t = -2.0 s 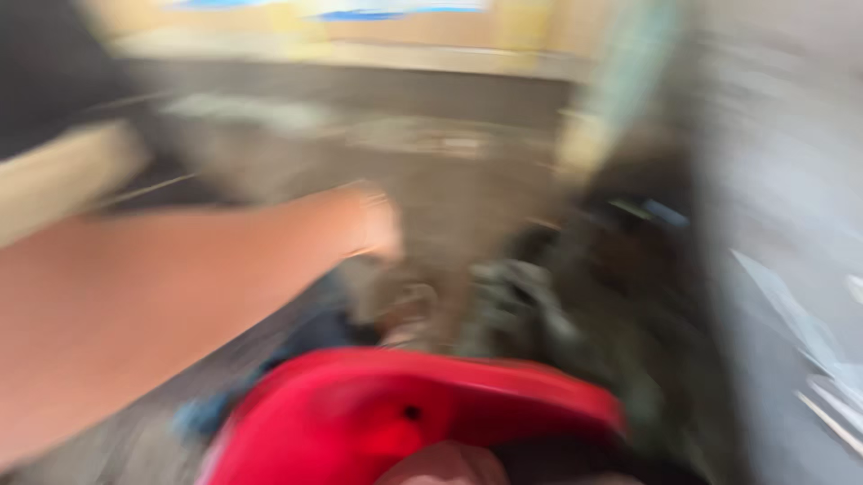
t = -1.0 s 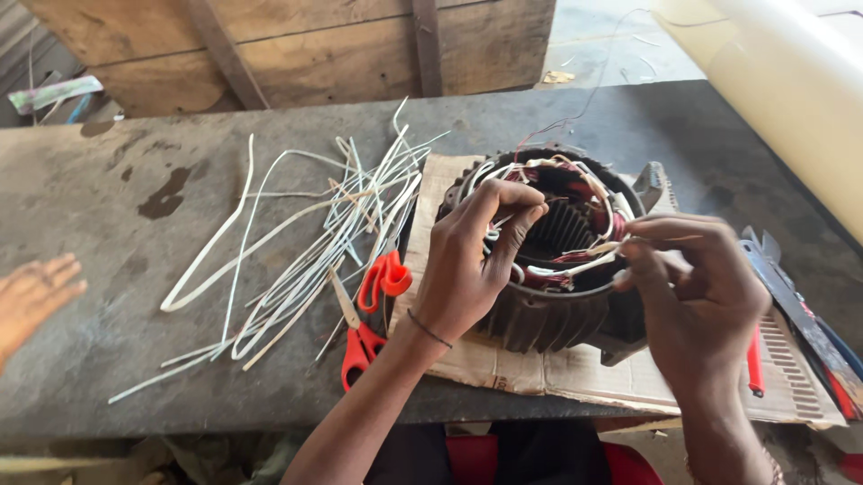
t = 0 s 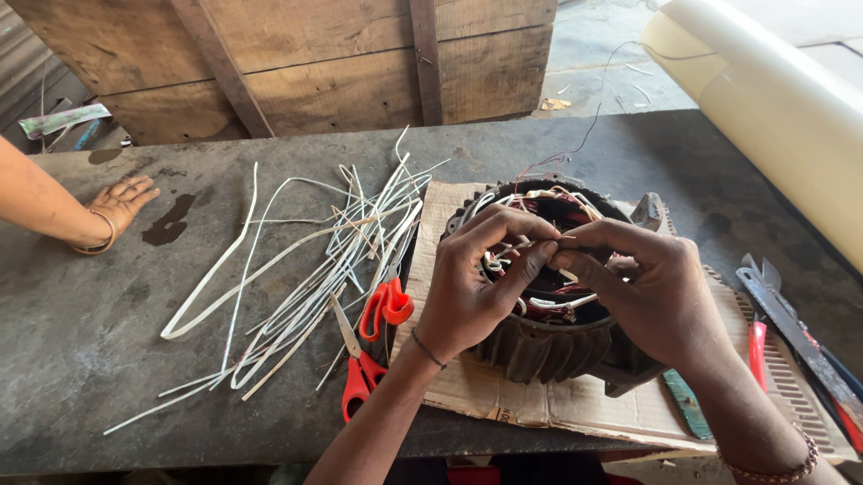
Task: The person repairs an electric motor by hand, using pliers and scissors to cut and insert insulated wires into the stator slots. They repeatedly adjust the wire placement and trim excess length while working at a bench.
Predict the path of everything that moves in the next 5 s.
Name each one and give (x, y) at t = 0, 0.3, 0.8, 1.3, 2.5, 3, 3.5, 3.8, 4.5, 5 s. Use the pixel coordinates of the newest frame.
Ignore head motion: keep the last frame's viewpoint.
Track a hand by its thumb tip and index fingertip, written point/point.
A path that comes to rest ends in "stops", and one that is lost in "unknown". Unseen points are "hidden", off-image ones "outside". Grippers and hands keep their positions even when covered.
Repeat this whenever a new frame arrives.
white-sleeved stator lead wires: (561, 247) (560, 248) (564, 248) (579, 246) (621, 256) (609, 262) (611, 273) (609, 266) (610, 276) (608, 280)
left hand: (548, 249)/(553, 238) (547, 251)/(551, 241) (556, 253)/(558, 242) (573, 264)/(573, 246) (594, 265)/(590, 251) (588, 272)/(581, 255) (588, 283)/(582, 265) (587, 277)/(581, 262) (588, 287)/(583, 267) (593, 295)/(580, 277)
right hand: (564, 265)/(563, 243) (563, 263)/(559, 245) (572, 262)/(570, 227) (634, 256)/(583, 254) (630, 269)/(614, 218) (655, 261)/(606, 247) (629, 269)/(630, 269) (660, 289)/(608, 266) (633, 298)/(629, 265) (628, 294)/(617, 276)

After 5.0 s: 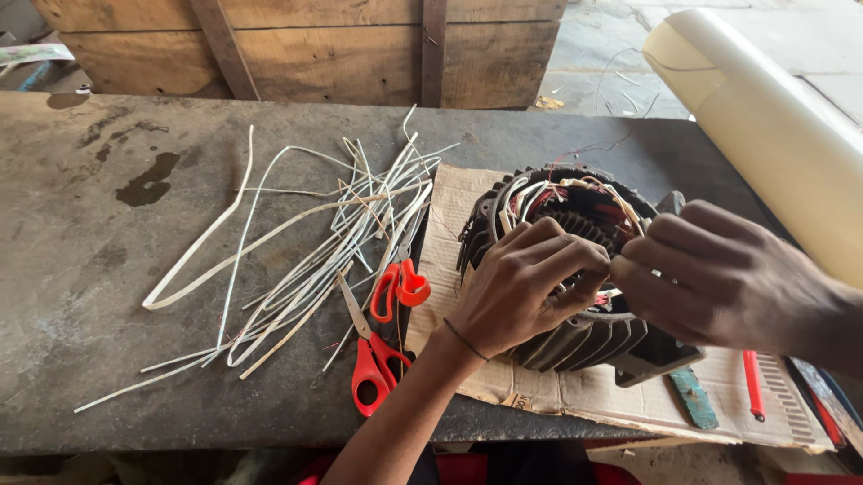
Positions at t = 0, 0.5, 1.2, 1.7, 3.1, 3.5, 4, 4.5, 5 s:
right hand: (633, 290)/(625, 272) (648, 285)/(650, 254) (634, 306)/(631, 296) (655, 288)/(626, 270) (635, 284)/(634, 276) (666, 291)/(635, 273) (645, 286)/(652, 285) (655, 288)/(632, 270) (643, 250)/(633, 277)

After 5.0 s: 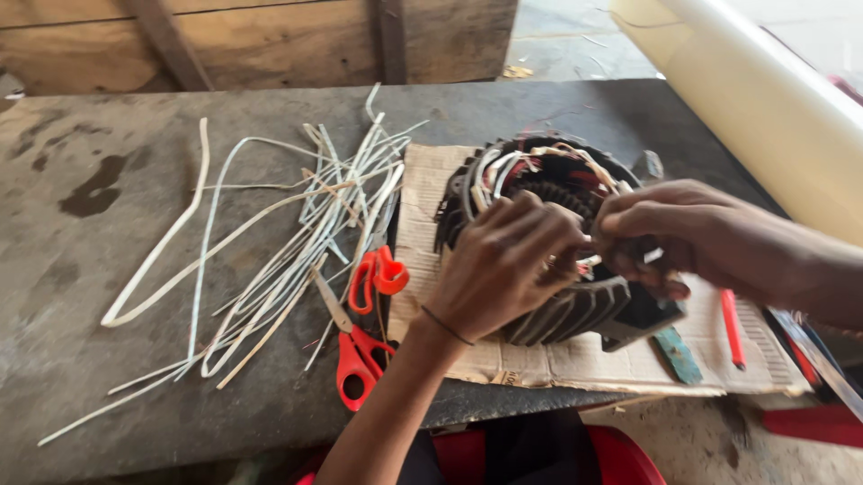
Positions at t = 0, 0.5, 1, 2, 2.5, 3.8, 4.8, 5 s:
red-handled metal snips: (748, 317) (748, 317) (748, 317) (753, 269) (819, 274) (634, 339) (596, 321) (606, 315)
hacksaw blade: (816, 357) (816, 357) (800, 323) hidden hidden (838, 305) stops
white-sleeved stator lead wires: (591, 251) (557, 235) (550, 237) (580, 237) (593, 230) (604, 236) (601, 221) (601, 220)
left hand: (590, 263)/(577, 246) (554, 204)/(550, 202) (554, 212)/(550, 206) (568, 226)/(580, 218) (588, 216)/(589, 205) (579, 243)/(594, 225) (578, 245)/(595, 207) (582, 246)/(597, 214)
right hand: (620, 214)/(611, 242) (726, 333)/(758, 319) (747, 325)/(770, 303) (736, 343)/(763, 314) (844, 346)/(826, 311) (663, 419)/(646, 382) (652, 372)/(658, 340) (657, 374)/(666, 345)

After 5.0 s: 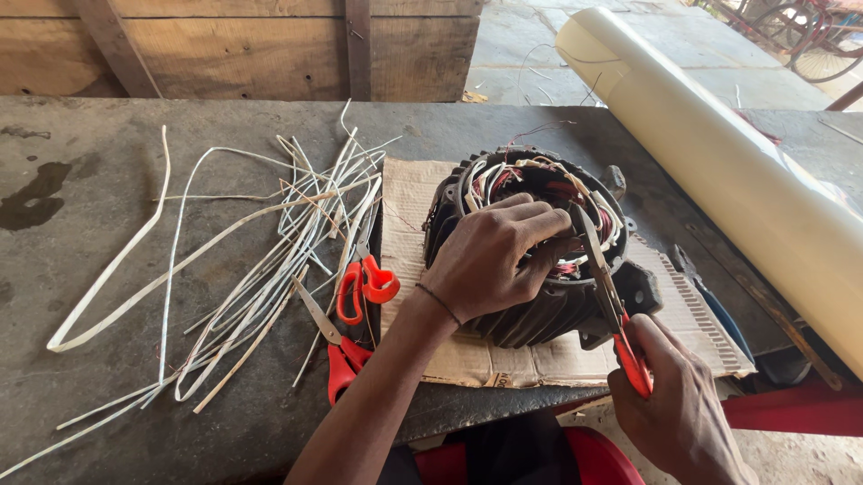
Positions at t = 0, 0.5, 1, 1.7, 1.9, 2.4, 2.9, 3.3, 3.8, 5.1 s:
red-handled metal snips: (611, 303) (710, 308) (637, 307) (638, 331) stops
blue-handled pliers: (703, 290) (703, 290) (703, 290) (674, 311) (695, 302) (749, 306) (673, 281) (635, 269) (638, 269) (641, 285)
white-sleeved stator lead wires: (572, 229) (575, 247) (520, 238) (527, 263) (540, 263) (548, 259) (553, 261) (551, 261) (554, 260) (559, 258)
left hand: (556, 253)/(569, 223) (562, 258)/(570, 241) (427, 173)/(431, 143) (502, 270)/(508, 257) (519, 273)/(525, 261) (532, 264)/(531, 250) (513, 271)/(539, 258) stops
right hand: (623, 373)/(629, 344) (688, 391)/(672, 341) (625, 360)/(649, 326) (686, 351)/(696, 328) (706, 329)/(710, 314) (748, 318)/(733, 292) (701, 318)/(669, 280) (697, 295)/(656, 241) (715, 289)/(675, 239) (722, 316)/(678, 272)

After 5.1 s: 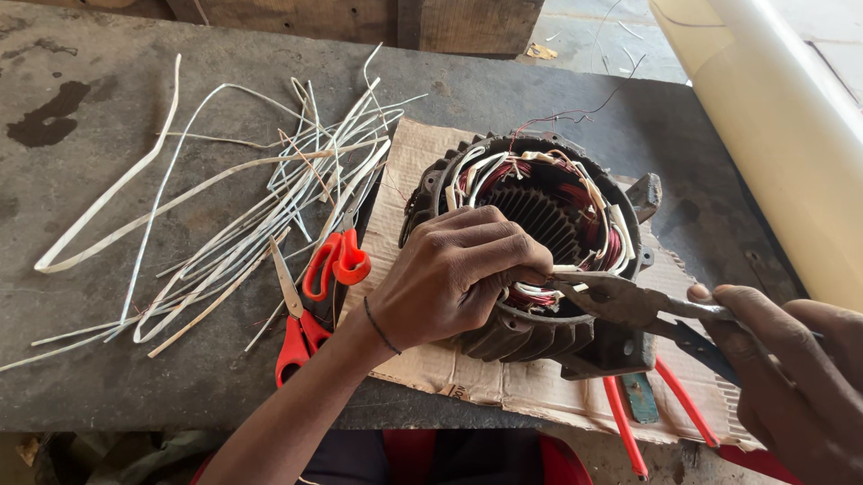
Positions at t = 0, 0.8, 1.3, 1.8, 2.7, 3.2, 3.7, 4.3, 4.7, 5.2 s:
blue-handled pliers: (663, 313) (679, 362) (714, 307) hidden hidden hidden hidden hidden hidden hidden
large red-handled scissors: (298, 322) (298, 322) (298, 322) (298, 322) (317, 343) (324, 405) outside outside outside outside
white-sleeved stator lead wires: (561, 269) (559, 270) (542, 267) (564, 252) hidden hidden hidden hidden hidden hidden
left hand: (513, 268)/(538, 268) (517, 271)/(541, 276) (514, 266)/(518, 264) (548, 278)/(543, 237) (359, 396)/(348, 382) outside outside outside outside/(395, 475) (321, 440)/(316, 407)
right hand: (757, 369)/(714, 308) (777, 443)/(725, 398) (715, 349)/(732, 330) unknown

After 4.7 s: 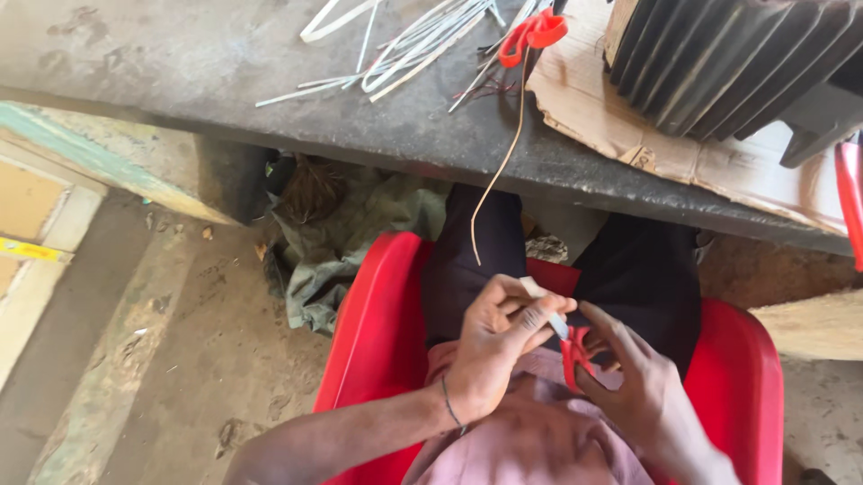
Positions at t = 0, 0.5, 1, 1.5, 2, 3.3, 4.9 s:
large red-handled scissors: (569, 339) (601, 338) (599, 348) (582, 349) (503, 323) (542, 244) (550, 130)
tan insulation sleeve strip: (506, 162) (506, 162) (506, 162) (530, 177) (492, 184) (511, 179) (511, 179)
left hand: (538, 301)/(538, 293) (467, 273)/(465, 246) (475, 270)/(453, 248) (448, 264)/(452, 253) (419, 262)/(413, 251) (422, 275)/(413, 266) (481, 341)/(487, 334)
right hand: (580, 376)/(585, 323) (602, 376)/(588, 331) (655, 390)/(576, 356) (594, 387)/(577, 340) (525, 358)/(492, 321) (534, 276)/(566, 227) (543, 348)/(529, 333)

